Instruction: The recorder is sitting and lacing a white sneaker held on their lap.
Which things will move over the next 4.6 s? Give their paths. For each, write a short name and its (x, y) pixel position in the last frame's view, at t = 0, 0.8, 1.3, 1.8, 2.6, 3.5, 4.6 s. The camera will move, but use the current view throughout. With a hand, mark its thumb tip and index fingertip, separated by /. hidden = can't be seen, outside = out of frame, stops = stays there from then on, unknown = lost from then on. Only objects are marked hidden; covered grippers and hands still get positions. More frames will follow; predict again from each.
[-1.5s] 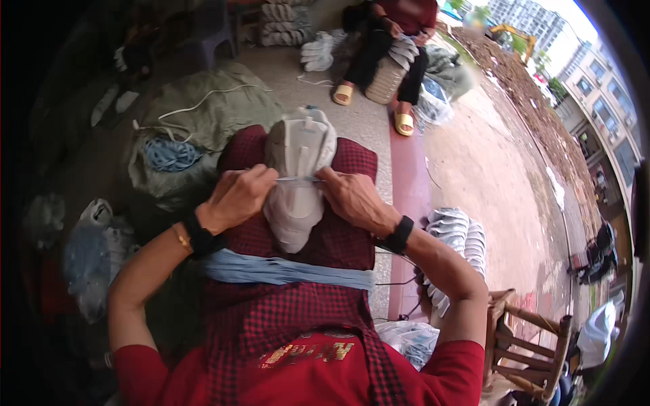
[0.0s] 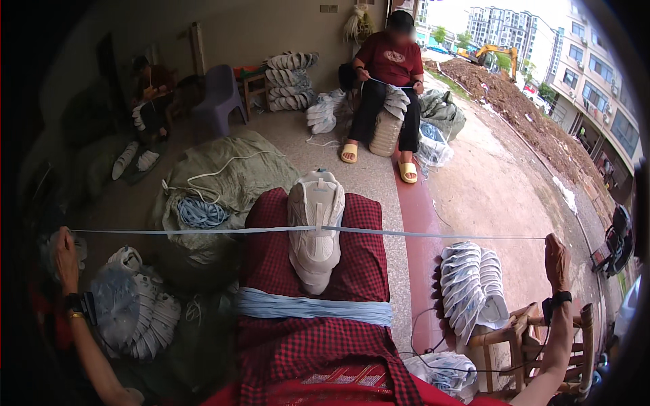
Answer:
light blue shoelace: (314, 228) (315, 228) (307, 241) (314, 220) (315, 230) stops
right hand: (548, 241)/(550, 242) (617, 259)/(620, 256) (527, 193)/(529, 185) (481, 137)/(479, 137) (341, 226)/(345, 227) (334, 231)/(337, 231) (329, 239)/(321, 226)

